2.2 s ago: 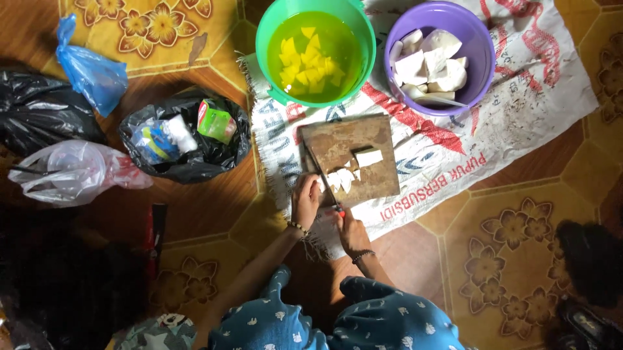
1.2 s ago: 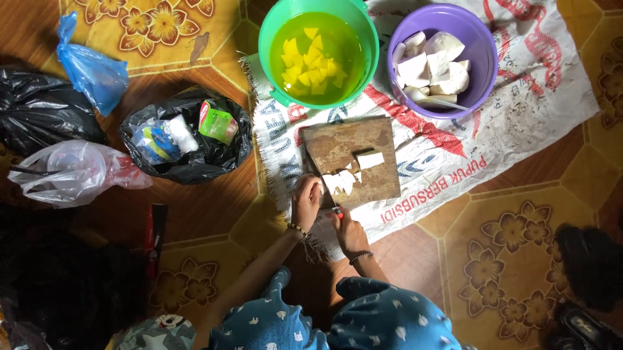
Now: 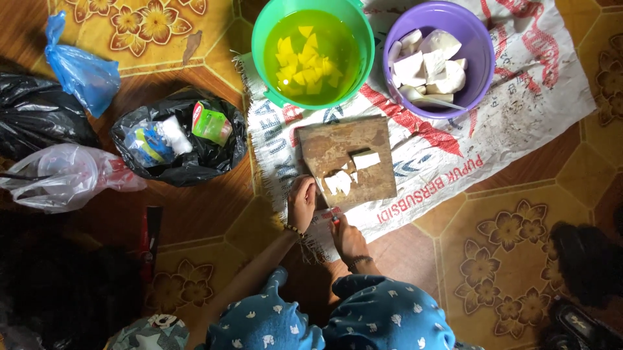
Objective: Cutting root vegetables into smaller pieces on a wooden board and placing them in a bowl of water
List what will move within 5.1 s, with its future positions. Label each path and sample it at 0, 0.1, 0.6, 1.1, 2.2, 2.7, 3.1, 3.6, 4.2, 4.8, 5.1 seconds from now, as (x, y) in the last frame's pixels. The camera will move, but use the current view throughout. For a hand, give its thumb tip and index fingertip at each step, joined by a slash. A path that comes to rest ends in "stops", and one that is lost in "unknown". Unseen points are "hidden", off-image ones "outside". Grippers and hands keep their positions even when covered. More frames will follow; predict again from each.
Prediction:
kitchen knife with red and black handle: (324, 200) (322, 195) (327, 202) (324, 200) (383, 195) (379, 201) stops
handful of white root vegetable pieces: (338, 183) (338, 183) (338, 183) (338, 183) (343, 180) (345, 178) (338, 180) (329, 136) (316, 72) (298, 26) (300, 11)
left hand: (315, 184)/(316, 180) (315, 184)/(317, 180) (312, 184)/(313, 181) (314, 184)/(315, 181) (350, 192)/(345, 167) (338, 183)/(351, 172) (334, 180)/(349, 168) (332, 199)/(342, 185) (320, 87)/(317, 55) (296, 32)/(301, 20) (297, 16)/(306, 13)
right hand: (332, 222)/(335, 225) (329, 220)/(336, 221) (331, 229)/(339, 233) (329, 221)/(334, 223) (385, 219)/(375, 233) (381, 227)/(368, 234) (379, 225)/(366, 230) (379, 225)/(366, 233) (380, 222)/(373, 235) (380, 220)/(370, 233) (378, 221)/(368, 229)

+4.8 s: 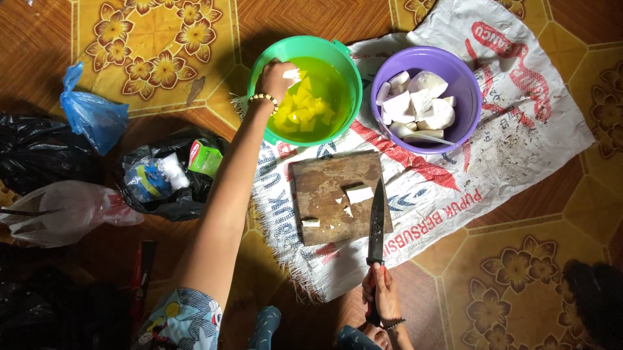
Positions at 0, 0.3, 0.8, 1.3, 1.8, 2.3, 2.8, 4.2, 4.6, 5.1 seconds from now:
kitchen knife with red and black handle: (376, 241) (374, 240) (377, 242) (348, 238) (337, 244) (329, 244) (324, 237) stops
left hand: (291, 81)/(295, 70) (291, 67)/(298, 65) (294, 84)/(307, 65) (308, 228)/(313, 220) (309, 215)/(309, 211) (311, 217)/(313, 217) (312, 219)/(314, 217) (311, 221)/(313, 219) (312, 220)/(314, 219) (310, 222)/(309, 223)
right hand: (377, 266)/(368, 279) (375, 266)/(366, 274) (376, 267)/(369, 278) (355, 262)/(349, 275) (342, 268)/(347, 276) (332, 267)/(338, 277) (329, 262)/(335, 269) (325, 262)/(331, 269) (327, 256)/(336, 262) (326, 263)/(334, 271)

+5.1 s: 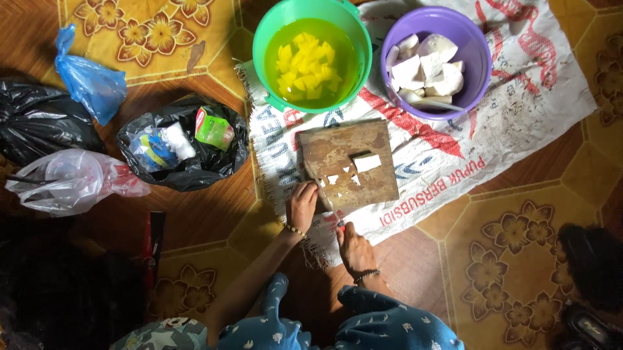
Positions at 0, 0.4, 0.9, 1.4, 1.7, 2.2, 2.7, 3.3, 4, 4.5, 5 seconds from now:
kitchen knife with red and black handle: (331, 205) (328, 199) (331, 202) (328, 201) (331, 201) (332, 206) (333, 207) (329, 201) (326, 204) (323, 195) (329, 202)
right hand: (335, 228)/(342, 236) (336, 219)/(339, 227) (336, 227)/(343, 234) (332, 221)/(340, 226) (336, 223)/(343, 231) (335, 229)/(344, 238) (336, 231)/(344, 239) (333, 219)/(341, 225) (330, 226)/(339, 231) (325, 215)/(333, 219) (333, 224)/(340, 232)

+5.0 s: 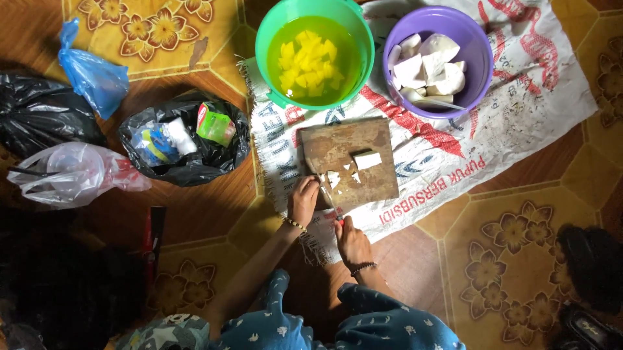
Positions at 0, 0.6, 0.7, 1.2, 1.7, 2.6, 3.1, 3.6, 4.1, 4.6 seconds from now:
right hand: (334, 221)/(341, 228) (334, 214)/(339, 220) (335, 219)/(342, 225) (334, 220)/(341, 228) (335, 218)/(342, 227) (335, 224)/(343, 230) (337, 231)/(340, 241) (333, 232)/(342, 241) (329, 224)/(337, 229) (334, 232)/(342, 240)

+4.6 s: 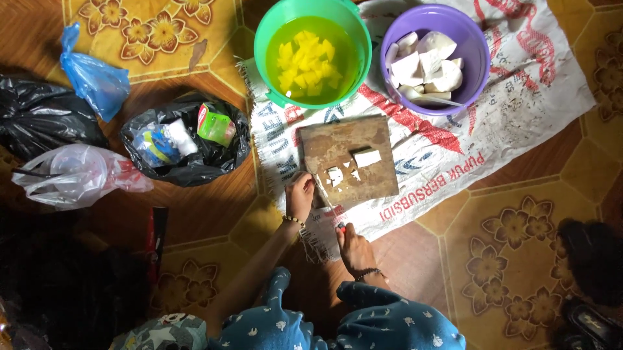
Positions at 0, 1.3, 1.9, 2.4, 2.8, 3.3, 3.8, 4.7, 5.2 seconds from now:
kitchen knife with red and black handle: (331, 205) (327, 203) (329, 204) (326, 203) (329, 204) (327, 205) (325, 201) (353, 205) (368, 213)
handful of diced white root vegetable: (335, 176) (335, 176) (335, 176) (335, 176) (335, 176) (335, 176) (335, 176) (330, 174) (325, 134)
left hand: (313, 180)/(313, 177) (312, 179)/(314, 179) (311, 178)/(312, 178) (312, 178)/(313, 178) (311, 178)/(311, 178) (310, 178)/(311, 175) (311, 178)/(311, 178) (332, 178)/(327, 166) (339, 174)/(337, 173)
right hand: (334, 229)/(343, 237) (330, 226)/(338, 233) (334, 226)/(341, 234) (331, 225)/(337, 234) (334, 227)/(341, 234) (330, 228)/(338, 236) (330, 224)/(336, 229) (355, 226)/(353, 234) (372, 238)/(364, 253)

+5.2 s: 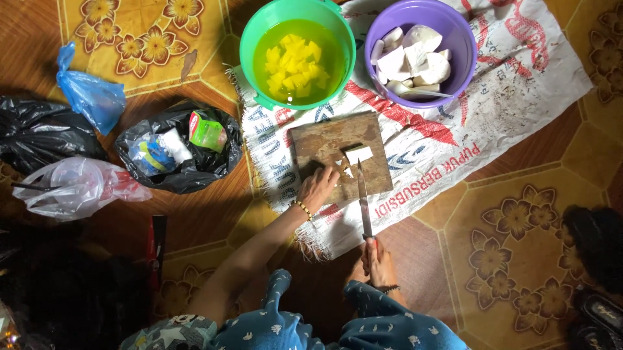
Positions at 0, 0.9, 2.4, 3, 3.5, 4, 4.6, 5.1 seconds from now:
kitchen knife with red and black handle: (365, 214) (372, 215) (331, 202) (331, 208) (344, 199) (340, 201) (337, 197) (331, 196)
handful of diced white root vegetable: (316, 139) (297, 60) hidden hidden hidden hidden hidden hidden
white rectangular root vegetable block: (358, 155) (358, 155) (292, 153) (292, 157) (327, 174) stops
left hand: (336, 177)/(334, 176) (292, 49)/(292, 50) (292, 151)/(285, 136) (292, 155)/(286, 141) (321, 175)/(325, 167) (316, 178)/(322, 172) stops
right hand: (369, 239)/(363, 255) (377, 241)/(367, 255) (340, 220)/(340, 236) (339, 225)/(341, 240) (345, 219)/(352, 229) (345, 225)/(354, 234) (340, 217)/(347, 226) (335, 216)/(343, 218)

